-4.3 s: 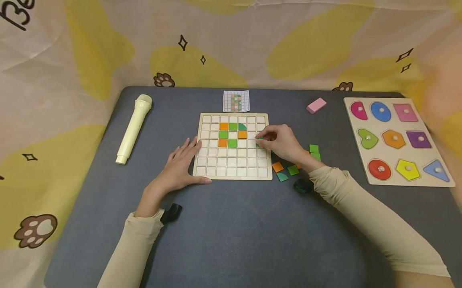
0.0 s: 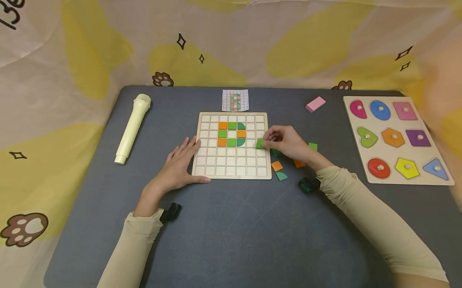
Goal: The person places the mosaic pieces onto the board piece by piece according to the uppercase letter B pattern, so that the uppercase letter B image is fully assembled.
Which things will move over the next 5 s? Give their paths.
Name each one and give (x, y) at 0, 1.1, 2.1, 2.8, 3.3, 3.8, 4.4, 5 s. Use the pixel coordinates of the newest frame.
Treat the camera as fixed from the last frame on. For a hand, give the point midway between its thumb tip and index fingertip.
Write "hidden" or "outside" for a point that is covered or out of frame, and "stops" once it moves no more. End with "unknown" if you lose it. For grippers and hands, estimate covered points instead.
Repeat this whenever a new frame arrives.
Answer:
green square tile: (261, 144) (223, 151) stops
orange square tile: (303, 153) (303, 153) (303, 153) (303, 153) (303, 153) (300, 156) (275, 145) (245, 146)
right hand: (261, 144) (223, 148) (226, 153) (277, 145) (301, 148) (298, 156) (275, 145) (245, 144)

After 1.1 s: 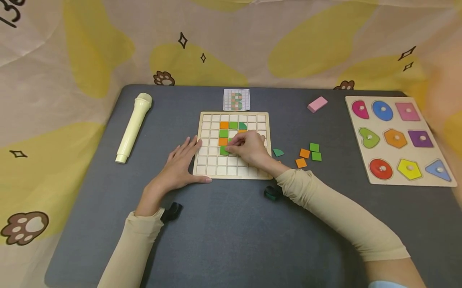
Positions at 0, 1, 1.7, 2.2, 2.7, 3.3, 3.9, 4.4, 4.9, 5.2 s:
orange square tile: (305, 153) (305, 153) (305, 153) (305, 153) (301, 156) (276, 145) (246, 146) (234, 146) (232, 151) (232, 151)
right hand: (224, 148) (227, 153) (279, 145) (303, 148) (300, 156) (276, 145) (246, 144) (234, 145) (232, 149) (236, 151)

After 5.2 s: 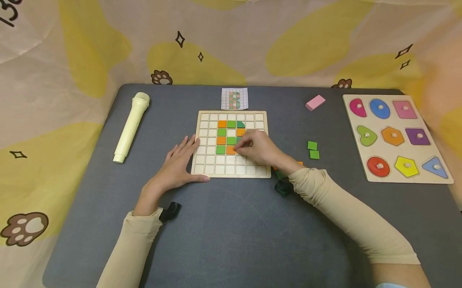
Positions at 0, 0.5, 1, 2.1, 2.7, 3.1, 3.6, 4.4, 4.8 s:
teal quarter-circle tile: (276, 150) (276, 150) (275, 150) (245, 149) (240, 150) stops
green square tile: (314, 154) (314, 154) (314, 154) (314, 154) (314, 154) (314, 154) (314, 155) (314, 155) (298, 157)
right hand: (234, 150) (255, 147) (271, 149) (243, 147) (240, 151) (244, 152) (277, 155) (295, 160) (278, 164)

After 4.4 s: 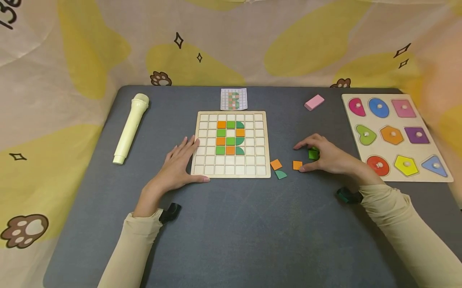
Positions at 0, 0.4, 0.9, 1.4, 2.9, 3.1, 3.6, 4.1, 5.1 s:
orange square tile: (276, 164) (276, 164) (272, 155) (240, 160) (220, 160) stops
green square tile: (291, 146) (291, 146) (291, 146) (291, 146) (291, 146) (291, 146) (291, 146) (291, 146) (255, 152)
green square tile: (313, 154) (297, 156) stops
right hand: (294, 160) (277, 164) (270, 157) (239, 163) (220, 161) (223, 164) (256, 160) (284, 150) (255, 151)

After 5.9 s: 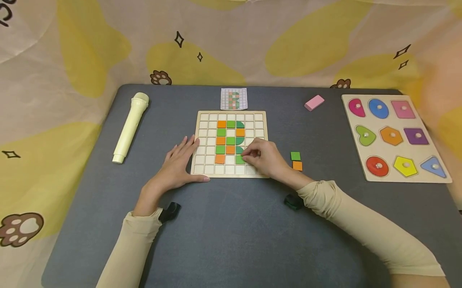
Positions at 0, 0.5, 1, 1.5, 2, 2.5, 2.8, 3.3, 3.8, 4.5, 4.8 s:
green square tile: (295, 156) (295, 156) (296, 156) (279, 152) (235, 160) (222, 165) (220, 168) stops
orange square tile: (297, 166) (297, 166) (297, 166) (297, 166) (297, 166) (297, 166) (297, 166) (297, 166) (297, 165) (296, 165) (290, 160)
right hand: (240, 158) (269, 157) (290, 158) (274, 154) (232, 159) (219, 163) (216, 166) (219, 165) (252, 159) (294, 165) (288, 160)

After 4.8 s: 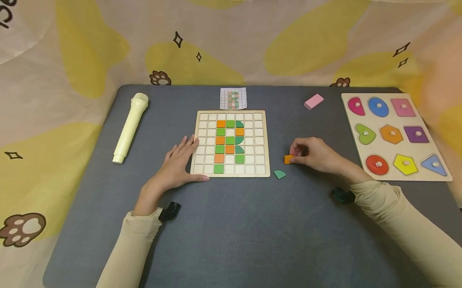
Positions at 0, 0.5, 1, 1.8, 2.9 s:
orange square tile: (289, 159) (248, 159) (229, 167) stops
teal quarter-circle tile: (280, 174) (280, 174) (280, 174) (280, 174) (241, 167)
right hand: (287, 159) (248, 158) (228, 166) (269, 166) (239, 164)

